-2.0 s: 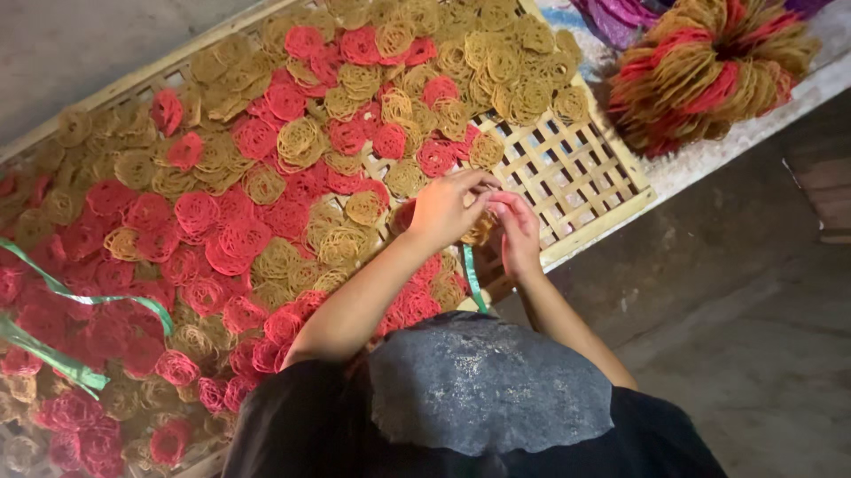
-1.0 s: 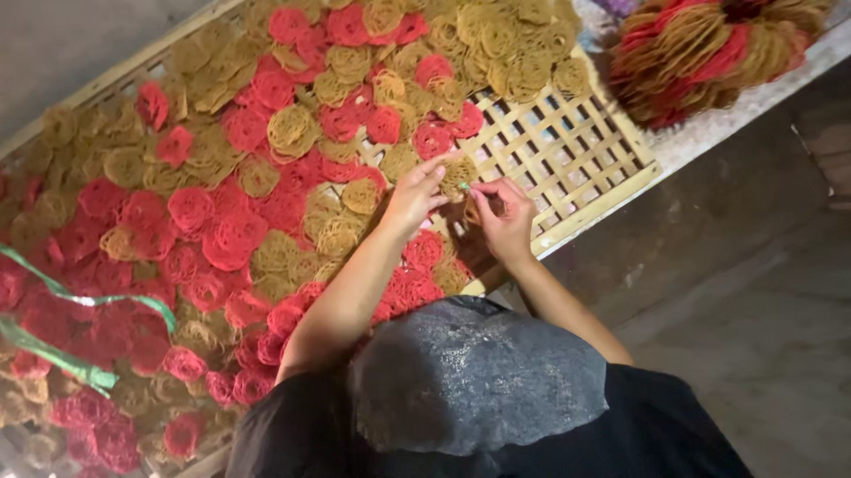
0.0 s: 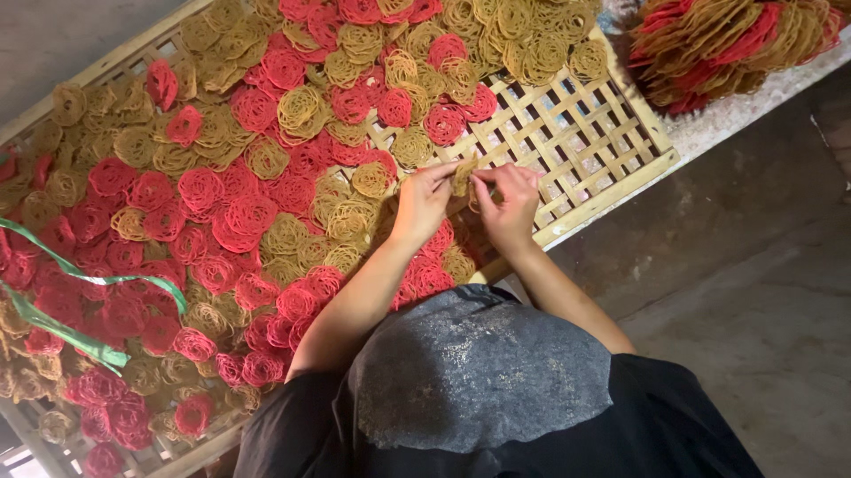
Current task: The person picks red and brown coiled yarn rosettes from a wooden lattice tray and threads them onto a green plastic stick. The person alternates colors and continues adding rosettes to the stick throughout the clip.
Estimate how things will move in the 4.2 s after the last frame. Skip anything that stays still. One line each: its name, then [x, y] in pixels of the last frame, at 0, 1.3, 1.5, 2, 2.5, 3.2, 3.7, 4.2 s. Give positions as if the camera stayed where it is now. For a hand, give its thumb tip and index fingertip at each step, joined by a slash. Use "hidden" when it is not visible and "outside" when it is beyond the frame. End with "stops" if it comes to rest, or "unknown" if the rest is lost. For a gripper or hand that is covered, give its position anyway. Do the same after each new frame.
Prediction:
green plastic strip with threaded rosettes: [477, 202] [485, 201] [484, 195] [478, 196] [477, 196] [479, 197] [480, 191] [473, 180]
brown coiled rosette: [463, 177] [483, 198] [484, 193] [476, 193] [475, 195] [479, 197] hidden hidden
brown coiled rosette: hidden [465, 91] [469, 135] [463, 159] [468, 163] [470, 172] [480, 187] [473, 178]
left hand: [450, 181]/[469, 161] [460, 101]/[462, 83] [458, 140]/[461, 125] [452, 173]/[458, 155] [461, 178]/[463, 158] [460, 172]/[464, 165] [483, 173]/[484, 167] [476, 130]/[478, 122]
right hand: [474, 179]/[478, 178] [492, 182]/[488, 176] [488, 171]/[486, 166] [478, 171]/[480, 169] [479, 172]/[481, 171] [478, 179]/[486, 156] [497, 190]/[501, 169] [494, 155]/[489, 151]

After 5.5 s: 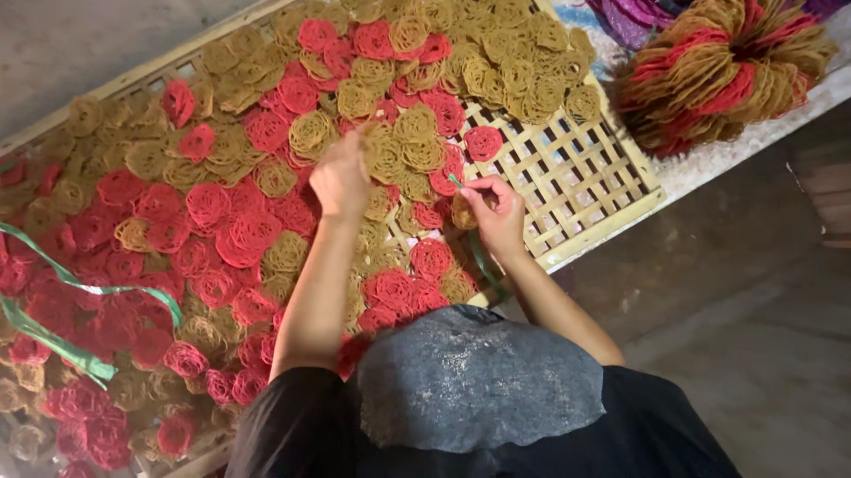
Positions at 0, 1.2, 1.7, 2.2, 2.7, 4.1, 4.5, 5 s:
green plastic strip with threaded rosettes: [464, 212] [460, 223] [473, 220] [502, 228] [495, 218] [479, 231] stops
brown coiled rosette: [374, 138] [452, 210] [473, 216] [502, 226] [495, 217] hidden hidden hidden
red coiled rosette: [483, 143] [483, 143] [483, 143] [483, 144] [466, 169] [461, 186] [463, 187] [471, 202]
left hand: [358, 148]/[360, 136] [442, 197]/[450, 188] [443, 213]/[454, 189] [477, 172]/[484, 139] [451, 169]/[467, 167] [447, 195]/[459, 188] [450, 199]/[461, 187] [462, 203]/[469, 194]
right hand: [465, 192]/[466, 190] [475, 219]/[463, 206] [493, 198]/[482, 196] [512, 192]/[507, 185] [493, 192]/[494, 188] [471, 206]/[472, 199] [466, 213]/[467, 198] [481, 208]/[480, 191]

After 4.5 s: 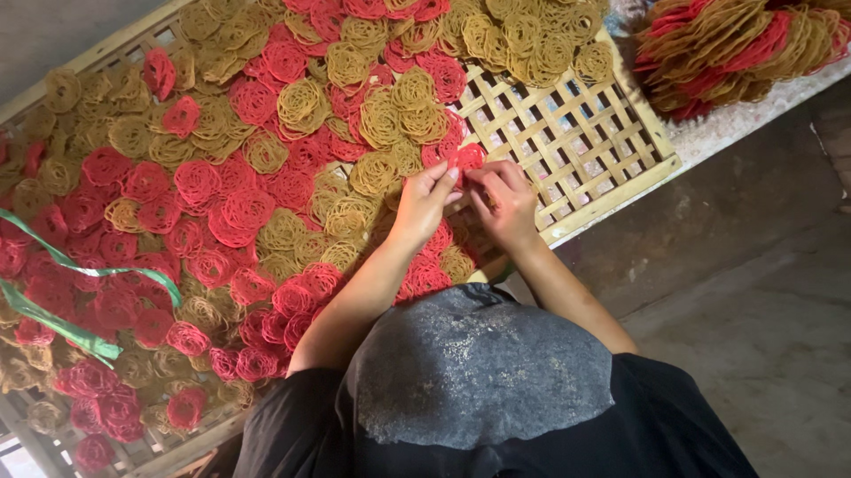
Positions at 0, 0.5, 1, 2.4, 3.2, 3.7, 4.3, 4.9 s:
green plastic strip with threaded rosettes: [481, 206] [487, 208] [512, 208] [480, 202] [497, 198] [498, 189] [501, 194] [492, 193]
red coiled rosette: [467, 161] [476, 176] [513, 199] hidden hidden [493, 181] [498, 192] [494, 190]
red coiled rosette: [447, 134] [447, 134] [447, 134] [442, 139] [486, 160] [503, 163] [500, 187] [494, 186]
left hand: [452, 174]/[463, 161] [465, 177]/[472, 168] [515, 168]/[530, 157] [424, 156]/[423, 141] [466, 170]/[477, 163] [486, 162]/[488, 155] [477, 162]/[478, 140] [397, 182]/[395, 169]
right hand: [469, 188]/[470, 172] [485, 182]/[484, 165] [527, 187]/[531, 165] [475, 172]/[475, 171] [486, 171]/[503, 144] [507, 177]/[512, 165] [504, 159]/[504, 160] [494, 160]/[492, 160]

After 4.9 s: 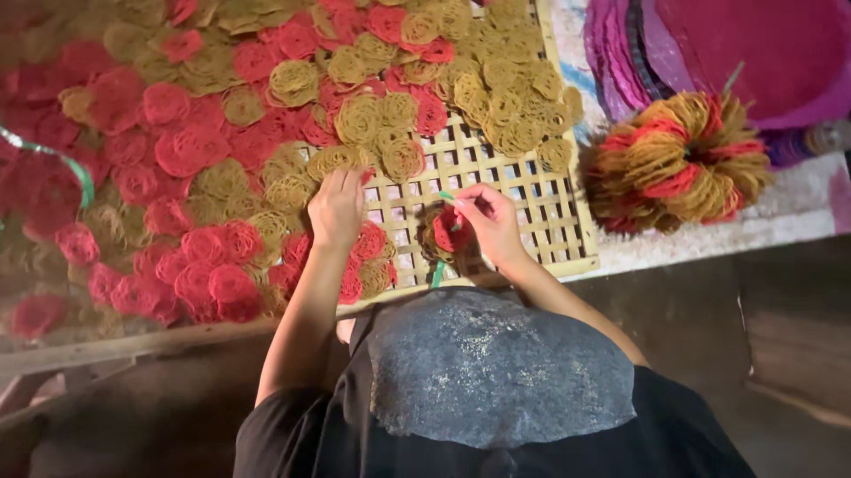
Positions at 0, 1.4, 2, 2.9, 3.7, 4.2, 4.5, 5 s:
green plastic strip with threaded rosettes: [447, 234] [429, 242] [435, 245] [502, 242] [527, 190] [555, 218] [533, 219] [538, 217]
red coiled rosette: [363, 178] [418, 212] [437, 238] [508, 235] [517, 188] [531, 208] [538, 220] [525, 214]
left hand: [360, 188]/[363, 175] [416, 225]/[408, 205] [413, 213]/[418, 208] [488, 187]/[495, 185] [490, 191]/[490, 180] [532, 230]/[537, 219] [517, 213]/[525, 196] [526, 235]/[538, 215]
right hand: [459, 204]/[457, 204] [428, 212]/[431, 211] [459, 230]/[448, 225] [477, 289]/[479, 284] [685, 223]/[667, 210] [518, 223]/[529, 182] [545, 216]/[538, 199] [548, 204]/[525, 224]

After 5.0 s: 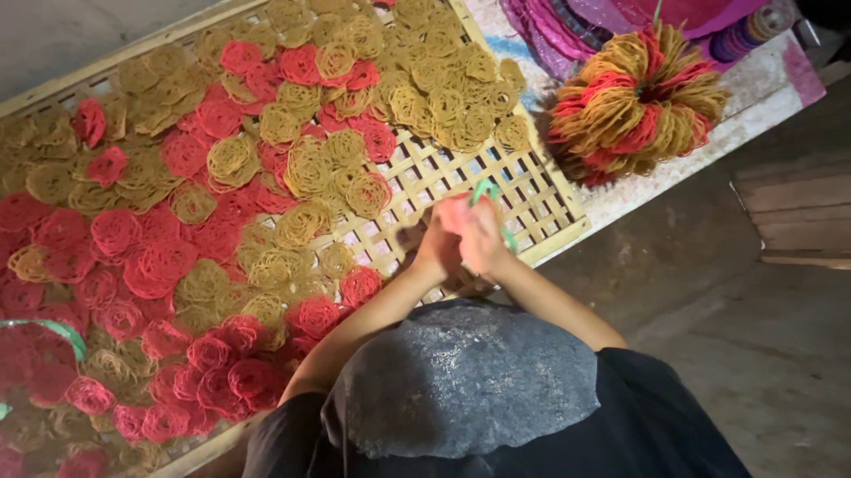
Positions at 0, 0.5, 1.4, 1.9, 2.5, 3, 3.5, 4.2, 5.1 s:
green plastic strip with threaded rosettes: [468, 212] [479, 212] [489, 220] [478, 233] [473, 230] stops
brown coiled rosette: hidden [483, 118] [447, 178] [391, 234] [395, 227] [403, 233] [406, 233] [410, 231] [413, 232]
left hand: [471, 230]/[474, 207] [474, 139]/[479, 101] [434, 171]/[446, 156] [374, 216]/[379, 220] [390, 241]/[386, 206] [399, 247]/[400, 210] [400, 250]/[401, 209] [405, 244]/[408, 211] [411, 245]/[409, 211]
right hand: [461, 203]/[451, 227] [482, 196]/[467, 213] [473, 223]/[457, 223] [429, 237]/[431, 233] [424, 241]/[425, 233] stops

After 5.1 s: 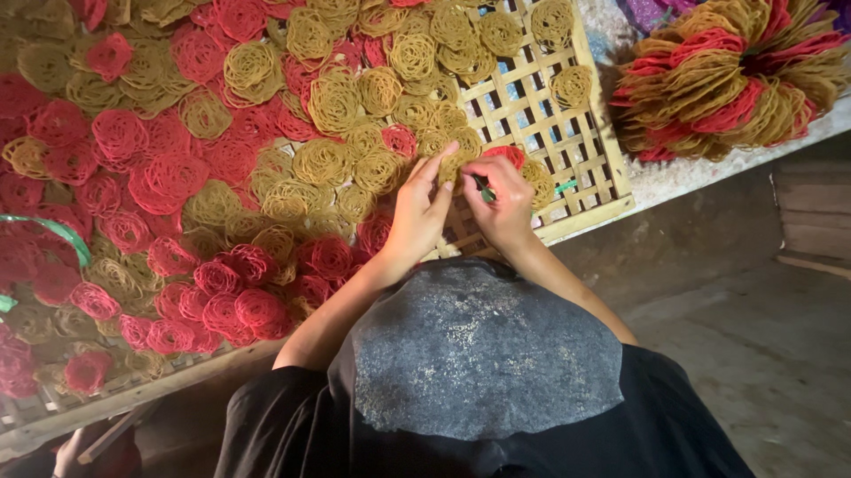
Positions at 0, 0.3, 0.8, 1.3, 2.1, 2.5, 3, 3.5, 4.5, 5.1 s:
green plastic strip with threaded rosettes: [520, 175] [519, 174] [519, 176] [517, 174] [515, 173] [514, 173] [502, 179] [503, 190] [490, 180] [490, 182]
brown coiled rosette: [455, 167] [455, 167] [459, 168] [473, 186] [471, 192] [467, 193] [469, 170] [501, 170] [488, 176] [484, 176]
left hand: [450, 182]/[454, 142] [450, 183]/[457, 147] [450, 184]/[458, 147] [467, 189]/[466, 167] [460, 196]/[459, 188] [447, 192]/[447, 183] [458, 165]/[460, 157] [482, 139]/[484, 131] [483, 159]/[498, 147] [477, 145]/[483, 130]
right hand: [464, 176]/[467, 169] [464, 177]/[468, 170] [471, 175]/[470, 171] [490, 187]/[481, 175] [494, 195]/[486, 189] [485, 197]/[485, 190] [491, 190]/[491, 178] [512, 163]/[524, 150] [505, 158]/[503, 150] [505, 166]/[486, 143]

